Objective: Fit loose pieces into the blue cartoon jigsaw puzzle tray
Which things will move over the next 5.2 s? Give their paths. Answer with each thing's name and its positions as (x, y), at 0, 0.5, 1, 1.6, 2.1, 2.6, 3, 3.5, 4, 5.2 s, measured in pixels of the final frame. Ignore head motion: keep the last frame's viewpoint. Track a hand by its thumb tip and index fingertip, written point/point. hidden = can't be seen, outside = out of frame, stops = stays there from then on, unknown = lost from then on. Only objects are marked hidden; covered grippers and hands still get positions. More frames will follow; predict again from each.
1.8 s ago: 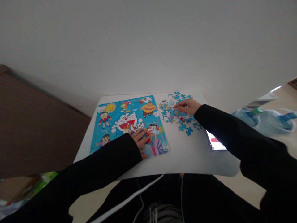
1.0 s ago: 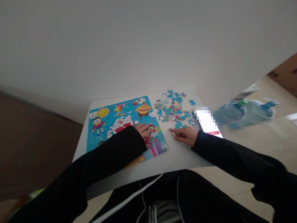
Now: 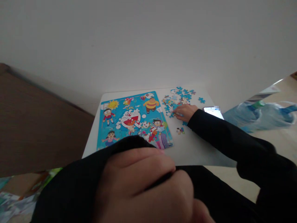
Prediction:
jigsaw piece with cartoon face: (181, 131) (181, 131) (182, 132) (184, 133) (183, 132) (182, 132) (182, 130) (180, 127) (156, 122) (157, 123)
blue jigsaw piece with pink stripe: (172, 114) (175, 136) (176, 137) (179, 134) (179, 136) (180, 137) (180, 141) stops
left hand: (182, 185)/(181, 180) (160, 149)/(159, 137) (178, 153)/(177, 141) (179, 136)/(180, 135) (184, 141)/(182, 137) (184, 142)/(182, 137) (172, 140)/(165, 128) (158, 135)/(151, 122) (162, 134)/(158, 125) (159, 134)/(157, 127)
right hand: (177, 114)/(174, 113) (181, 138)/(176, 137) (183, 133)/(179, 129) (185, 134)/(184, 131) (185, 133)/(181, 132) (183, 133)/(179, 128) (182, 136)/(178, 128) (181, 128)/(179, 124) (159, 121)/(158, 120) (181, 110)/(182, 105)

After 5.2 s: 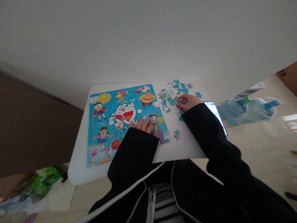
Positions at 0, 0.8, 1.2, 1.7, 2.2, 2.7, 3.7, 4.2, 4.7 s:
blue jigsaw piece with green-yellow patch: (178, 102) (160, 122) (159, 124) (158, 126) (159, 123) (161, 124) stops
left hand: (156, 129)/(153, 121) (155, 129)/(154, 125) (154, 128)/(154, 125) (154, 128)/(153, 124) (158, 132)/(155, 136) (158, 128)/(157, 122) (158, 124)/(155, 115) (157, 124)/(155, 116) (158, 124)/(156, 119)
right hand: (177, 104)/(179, 100) (162, 121)/(159, 119) (162, 125)/(158, 122) (161, 129)/(157, 125) (160, 125)/(159, 124) (159, 129)/(156, 122) (160, 127)/(159, 121) (159, 125)/(158, 119) (159, 125)/(157, 119)

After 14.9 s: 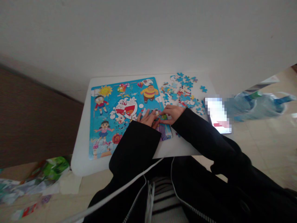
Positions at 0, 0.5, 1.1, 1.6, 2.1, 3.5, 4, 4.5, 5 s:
left hand: (158, 120)/(158, 115) (159, 120)/(156, 116) (158, 121)/(157, 114) (159, 123)/(158, 113) (160, 123)/(158, 113) (159, 122)/(157, 112) (158, 124)/(157, 115) stops
right hand: (159, 121)/(160, 115) (160, 124)/(161, 116) (160, 124)/(161, 116) (162, 125)/(162, 118) (163, 125)/(162, 119) (186, 123)/(182, 122) stops

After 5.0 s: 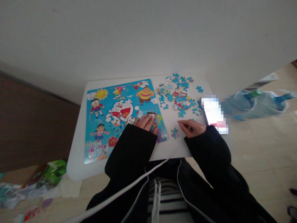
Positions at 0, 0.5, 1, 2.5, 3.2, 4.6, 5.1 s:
blue jigsaw piece with pink stripe: (175, 133) (175, 133) (175, 133) (159, 124) (159, 123) (157, 121) (156, 121)
right hand: (181, 124)/(178, 123) (181, 124)/(177, 123) (181, 124)/(177, 123) (160, 125)/(158, 120) (159, 126)/(158, 119) (160, 122)/(156, 120) (158, 120)/(156, 121)

